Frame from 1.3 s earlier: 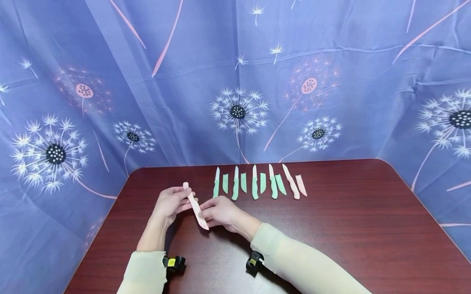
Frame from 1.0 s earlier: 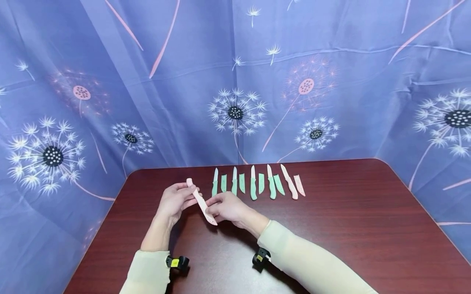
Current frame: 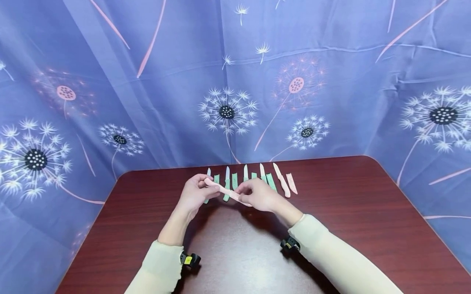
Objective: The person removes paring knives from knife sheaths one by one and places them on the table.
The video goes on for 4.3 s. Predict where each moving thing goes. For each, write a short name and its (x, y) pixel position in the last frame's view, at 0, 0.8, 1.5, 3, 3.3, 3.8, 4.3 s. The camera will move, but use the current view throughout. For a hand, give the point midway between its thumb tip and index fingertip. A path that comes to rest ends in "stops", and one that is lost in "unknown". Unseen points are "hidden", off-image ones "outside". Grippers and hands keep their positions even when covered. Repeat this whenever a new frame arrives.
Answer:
pink paring knife: (228, 192) (238, 190) (242, 188) (244, 186) stops
pink knife sheath: (241, 199) (253, 190) (254, 188) (254, 185) stops
left hand: (219, 185) (238, 189) (242, 187) (239, 186) stops
right hand: (239, 198) (254, 191) (258, 188) (257, 185) stops

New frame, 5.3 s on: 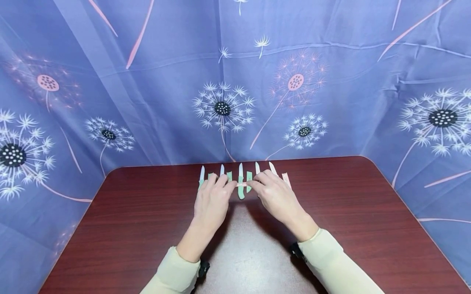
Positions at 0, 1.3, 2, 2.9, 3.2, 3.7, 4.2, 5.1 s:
pink paring knife: (239, 185) (234, 183) (231, 181) (226, 179) (223, 178) (215, 176) (198, 174) (176, 172)
pink knife sheath: (249, 184) (253, 181) (255, 179) (258, 177) (257, 178) (251, 178) (234, 176) (198, 178)
left hand: (234, 184) (230, 182) (228, 180) (225, 178) (219, 176) (212, 177) (194, 176) (175, 178)
right hand: (255, 185) (258, 183) (260, 180) (263, 178) (262, 178) (254, 178) (235, 177) (198, 174)

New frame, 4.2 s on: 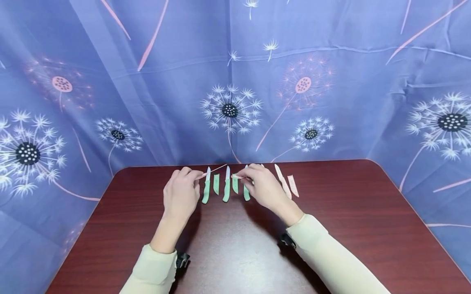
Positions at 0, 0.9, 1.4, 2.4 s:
pink paring knife: (205, 175) (183, 172) (182, 180) (184, 186)
pink knife sheath: (240, 177) (204, 179) (197, 182) (195, 189)
left hand: (201, 177) (182, 178) (182, 183) (185, 187)
right hand: (241, 179) (205, 175) (201, 174) (198, 191)

